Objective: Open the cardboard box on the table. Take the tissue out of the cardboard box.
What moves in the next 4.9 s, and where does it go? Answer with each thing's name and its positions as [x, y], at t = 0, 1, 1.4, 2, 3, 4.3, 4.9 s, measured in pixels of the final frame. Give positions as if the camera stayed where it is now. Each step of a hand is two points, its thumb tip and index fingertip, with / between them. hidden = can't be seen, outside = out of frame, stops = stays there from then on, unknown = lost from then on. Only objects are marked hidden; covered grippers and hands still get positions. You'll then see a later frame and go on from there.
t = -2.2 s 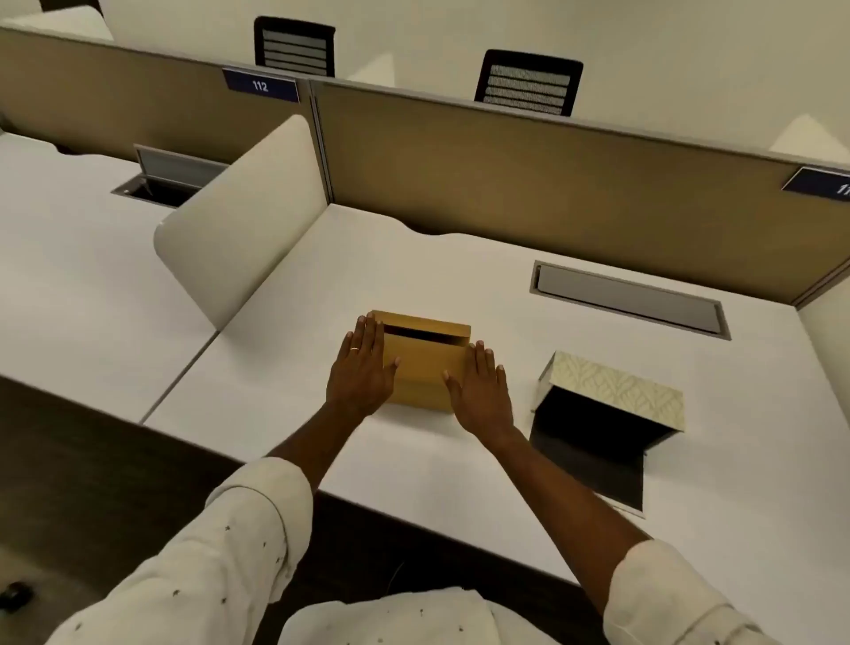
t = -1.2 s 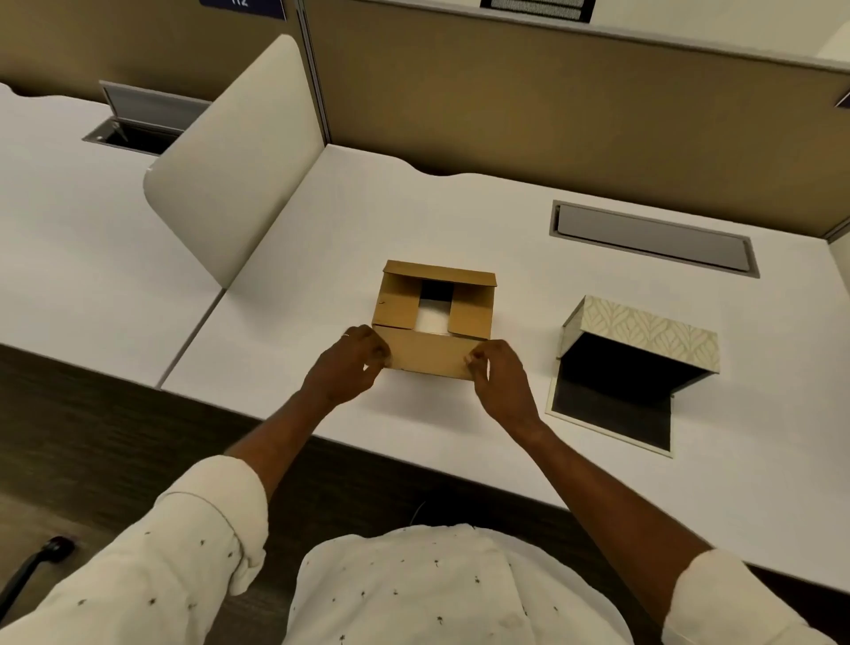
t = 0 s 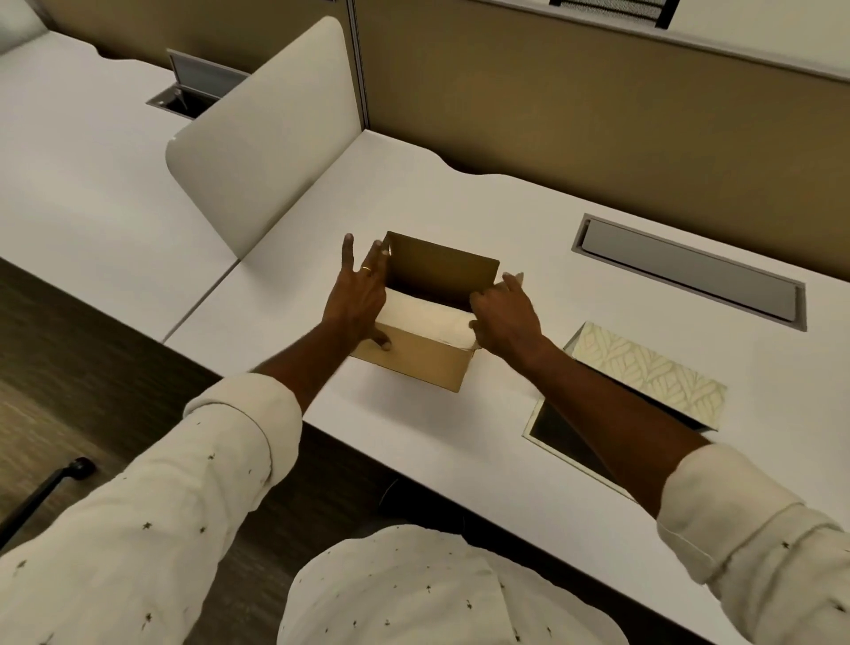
brown cardboard box: [428, 313] [425, 315] [424, 302] [413, 299] stops
stack of white tissues: [425, 319] [425, 319] [425, 319] [424, 324] [423, 334] [417, 339] [413, 297]
left hand: [391, 342]/[365, 281] [393, 357]/[372, 269] [384, 299]/[363, 259] [410, 325]/[411, 301] [406, 336]/[404, 319] [398, 352]/[409, 319] [388, 316]/[399, 272]
right hand: [477, 321]/[483, 313] [450, 322]/[485, 278] [451, 296]/[464, 280] [417, 304]/[434, 307] [413, 328]/[431, 326] [406, 339]/[417, 319] [437, 321]/[432, 278]

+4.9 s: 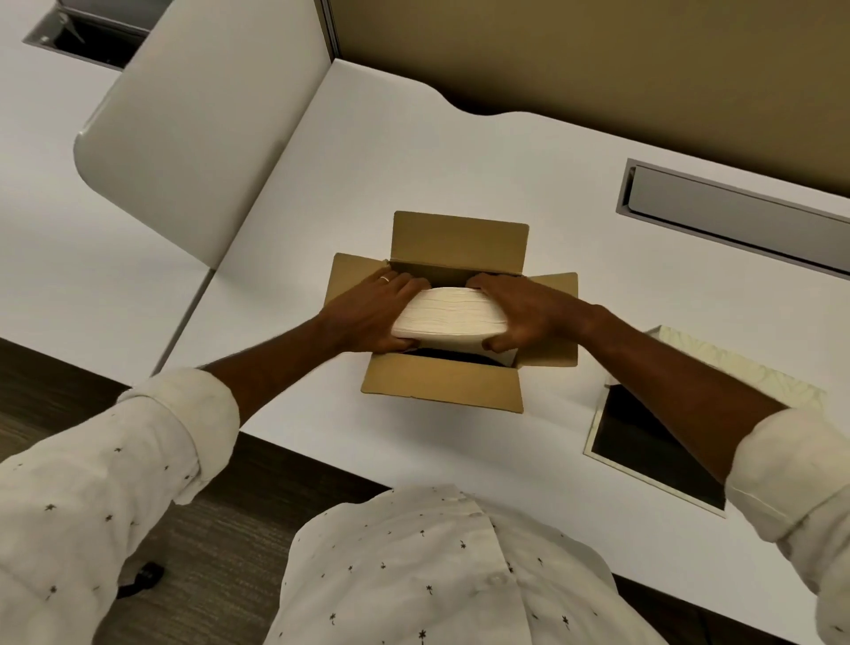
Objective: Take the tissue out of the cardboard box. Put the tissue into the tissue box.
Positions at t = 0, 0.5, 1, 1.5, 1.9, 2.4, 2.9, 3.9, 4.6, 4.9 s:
stack of white tissues: [450, 318] [440, 309] [458, 306] [600, 418] [725, 496] [723, 464] [716, 458] stops
left hand: [422, 346]/[426, 285] [394, 341]/[399, 279] [401, 315]/[403, 267] [553, 394]/[526, 342] [677, 429]/[630, 397] [673, 421]/[652, 414] [653, 407]/[610, 408] [638, 404]/[608, 397] [646, 402]/[615, 391] [645, 402]/[612, 392]
right hand: [483, 346]/[468, 287] [482, 343]/[480, 275] [518, 303]/[567, 235] [672, 417]/[661, 383] [776, 507]/[747, 488] [753, 464]/[742, 451] [774, 462]/[761, 455] [764, 458]/[754, 445] stops

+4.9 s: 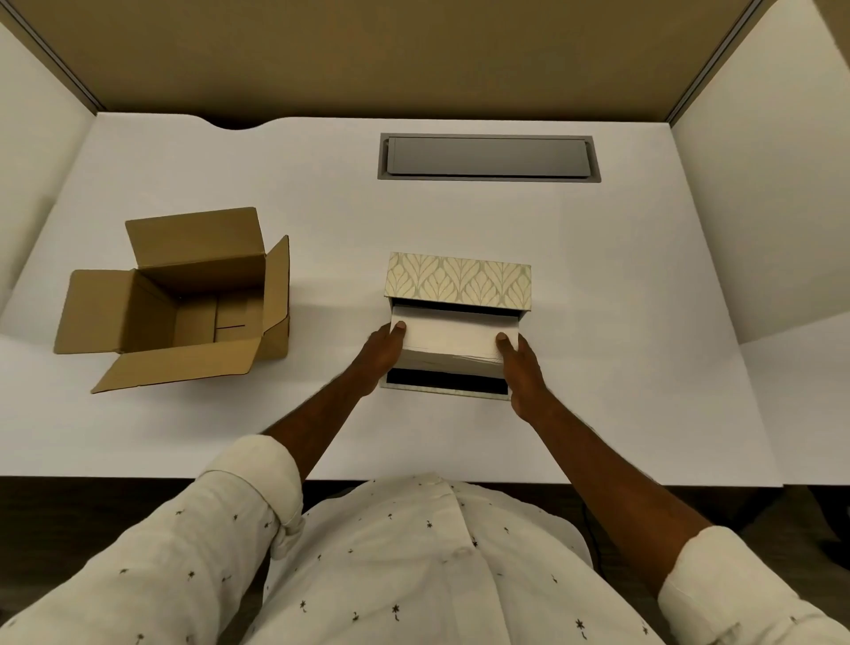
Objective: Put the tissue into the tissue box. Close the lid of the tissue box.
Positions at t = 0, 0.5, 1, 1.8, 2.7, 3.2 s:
stack of white tissues: [453, 342] [455, 345] [451, 346] [441, 364] [447, 347] [447, 347]
leaf-patterned tissue box: [457, 298] [457, 298] [454, 297] [444, 325] [452, 345] [452, 349]
left hand: [399, 321]/[390, 325] [409, 341]/[399, 317] [466, 385]/[459, 342] [451, 407]/[459, 367] [414, 388]/[415, 342] [418, 398]/[409, 349]
right hand: [502, 334]/[516, 333] [538, 323]/[556, 317] [484, 282]/[491, 255] [482, 326]/[490, 293] [481, 382]/[481, 350] [494, 397]/[487, 356]

